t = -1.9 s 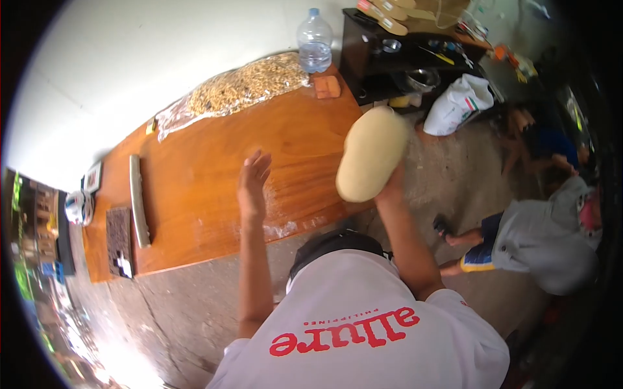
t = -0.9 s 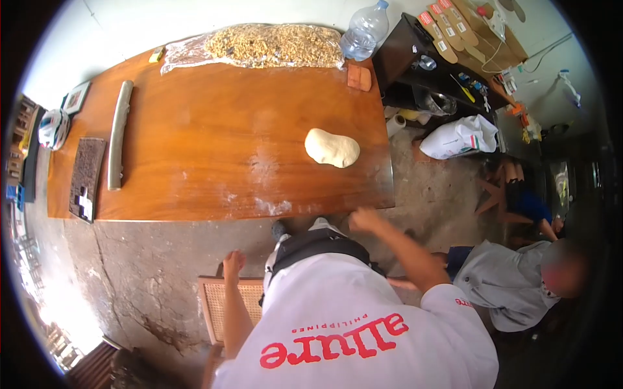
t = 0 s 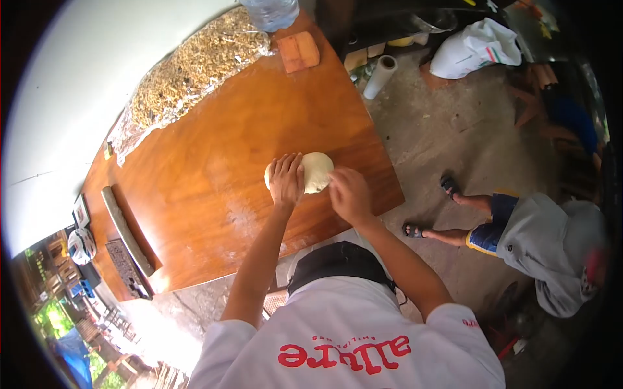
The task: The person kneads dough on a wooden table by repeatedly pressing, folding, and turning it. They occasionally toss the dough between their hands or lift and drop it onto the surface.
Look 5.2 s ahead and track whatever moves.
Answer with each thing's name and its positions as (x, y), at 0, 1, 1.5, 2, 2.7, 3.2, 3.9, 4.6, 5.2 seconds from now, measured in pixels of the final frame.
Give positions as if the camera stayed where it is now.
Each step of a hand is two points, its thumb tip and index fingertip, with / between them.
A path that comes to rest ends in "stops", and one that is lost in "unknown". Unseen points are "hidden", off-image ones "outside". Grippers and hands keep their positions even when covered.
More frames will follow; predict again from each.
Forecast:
pale lump of dough: (300, 173) (299, 183) (287, 214) (306, 214) (309, 172) (282, 206) (257, 276) (290, 293) (268, 303)
left hand: (303, 166)/(298, 156) (284, 194)/(280, 192) (257, 192)/(259, 184) (312, 233)/(304, 210) (292, 163)/(292, 151) (263, 214)/(277, 206) (218, 268)/(229, 231) (262, 263)/(277, 241) (265, 289)/(268, 286)
right hand: (333, 182)/(330, 173) (289, 149)/(293, 135) (264, 191)/(269, 186) (300, 227)/(298, 210) (328, 111)/(320, 110) (285, 216)/(277, 195) (295, 257)/(277, 250) (282, 291)/(289, 259) (418, 154)/(395, 152)

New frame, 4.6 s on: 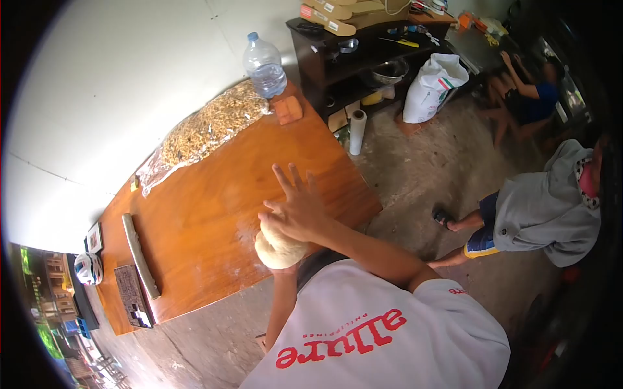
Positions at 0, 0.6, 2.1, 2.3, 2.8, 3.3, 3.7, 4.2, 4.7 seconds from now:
pale lump of dough: (279, 245) (265, 275) (312, 229) (322, 227) (301, 254) (303, 248) (296, 248) (282, 243) (274, 213)
left hand: (260, 234)/(272, 217) (261, 260)/(264, 255) (281, 233)/(289, 221) (282, 235)/(309, 208) (288, 247)/(300, 232) (273, 252)/(290, 229) (272, 251)/(284, 235) (251, 241)/(268, 226) (255, 216)/(268, 215)
right hand: (269, 211)/(276, 192) (382, 164)/(365, 168) (313, 208)/(304, 199) (317, 210)/(308, 187) (382, 149)/(362, 154) (386, 163)/(377, 165) (318, 196)/(314, 203) (271, 225)/(274, 223) (264, 200)/(273, 187)

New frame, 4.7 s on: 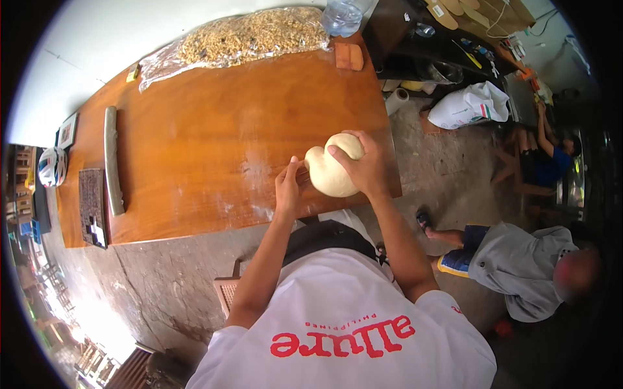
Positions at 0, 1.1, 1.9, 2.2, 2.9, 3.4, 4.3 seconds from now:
pale lump of dough: (335, 166) (327, 123) (321, 141) (324, 140) (321, 146) (329, 131) (327, 166)
left hand: (295, 157)/(308, 161) (329, 114)/(321, 106) (325, 155)/(318, 133) (313, 120)/(311, 114) (316, 141)/(312, 131) (313, 122)/(309, 122) (313, 167)/(306, 154)
right hand: (332, 147)/(344, 135) (317, 118)/(320, 113) (314, 168)/(314, 146) (339, 108)/(341, 106) (314, 144)/(319, 130) (323, 105)/(320, 96) (319, 163)/(318, 151)

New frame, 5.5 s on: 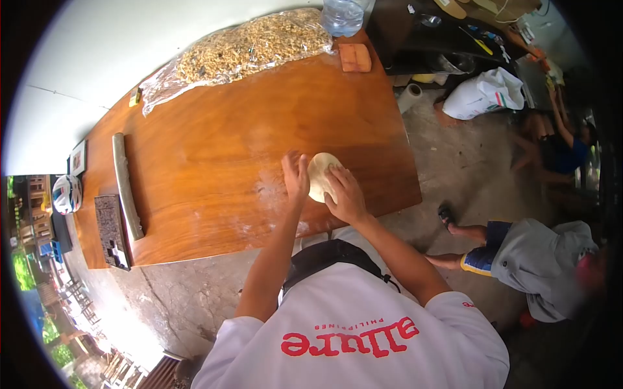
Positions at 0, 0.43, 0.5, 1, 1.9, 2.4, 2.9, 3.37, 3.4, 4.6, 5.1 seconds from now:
pale lump of dough: (325, 178) (326, 189) (329, 191) (329, 141) (324, 172) (328, 169) stops
left hand: (306, 156)/(301, 152) (320, 179)/(315, 163) (326, 186)/(322, 167) (317, 111)/(311, 98) (302, 152)/(297, 149) (319, 160)/(308, 144) (319, 158)/(308, 143) (310, 155)/(307, 149) (313, 154)/(308, 148) (356, 99)/(354, 106) (367, 38)/(374, 44)
right hand: (329, 185)/(332, 165) (330, 182)/(330, 170) (331, 186)/(332, 171) (332, 112)/(334, 99) (318, 198)/(333, 172) (390, 145)/(369, 144) (508, 71)/(499, 68) (331, 147)/(331, 146) (332, 145)/(331, 146) (386, 128)/(396, 137) (446, 246)/(447, 260)

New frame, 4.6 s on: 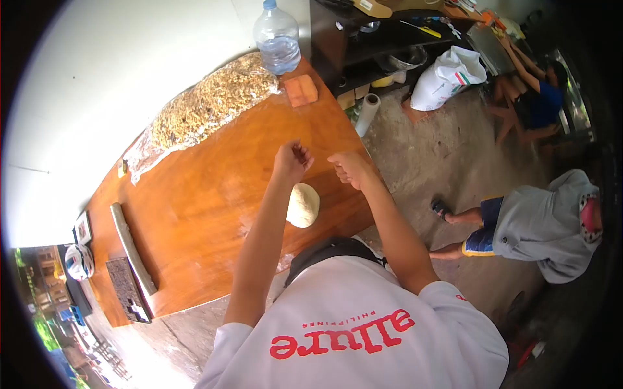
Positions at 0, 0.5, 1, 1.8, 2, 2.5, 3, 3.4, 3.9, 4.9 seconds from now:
pale lump of dough: (301, 205) (301, 205) (301, 205) (301, 205) (301, 205) (300, 207) (297, 184) (298, 178) stops
left hand: (298, 138)/(296, 146) (296, 76)/(303, 79) (276, 132)/(285, 136) (344, 125)/(344, 126) (271, 175)/(265, 174) (287, 197)/(287, 195) (283, 162)/(273, 155) (274, 159)/(279, 156) (292, 200)/(297, 198) (291, 168)/(279, 160)
right hand: (331, 157)/(342, 163) (414, 250)/(418, 264) (313, 151)/(319, 161) (389, 114)/(387, 123) (326, 170)/(327, 168) (296, 199)/(294, 188) (289, 161)/(285, 149) (290, 155)/(293, 146) (305, 186)/(314, 166) (295, 164)/(295, 154)

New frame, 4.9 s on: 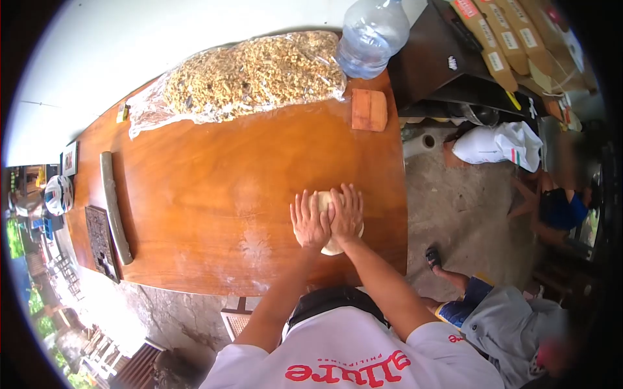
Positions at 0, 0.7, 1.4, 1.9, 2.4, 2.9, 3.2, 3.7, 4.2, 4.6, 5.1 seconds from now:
pale lump of dough: (328, 222) (333, 225) (330, 255) (317, 251) (326, 225) (327, 236) (320, 236) (320, 241) (326, 242) (326, 242) (326, 232)
left hand: (325, 210)/(314, 193) (330, 234)/(316, 235) (339, 284)/(343, 279) (306, 243)/(297, 224) (335, 216)/(323, 192) (299, 234)/(302, 214) (249, 265)/(270, 255) (246, 277)/(262, 270) (307, 234)/(307, 219) (331, 257)/(328, 235) (339, 242)/(337, 221)
right hand: (331, 205)/(335, 191) (345, 227)/(356, 213) (338, 243)/(335, 226) (320, 230)/(325, 214) (329, 201)/(332, 184) (338, 226)/(350, 213) (311, 253)/(327, 234) (307, 248)/(319, 225) (308, 247)/(317, 226) (331, 271)/(329, 251) (325, 265)/(329, 227)

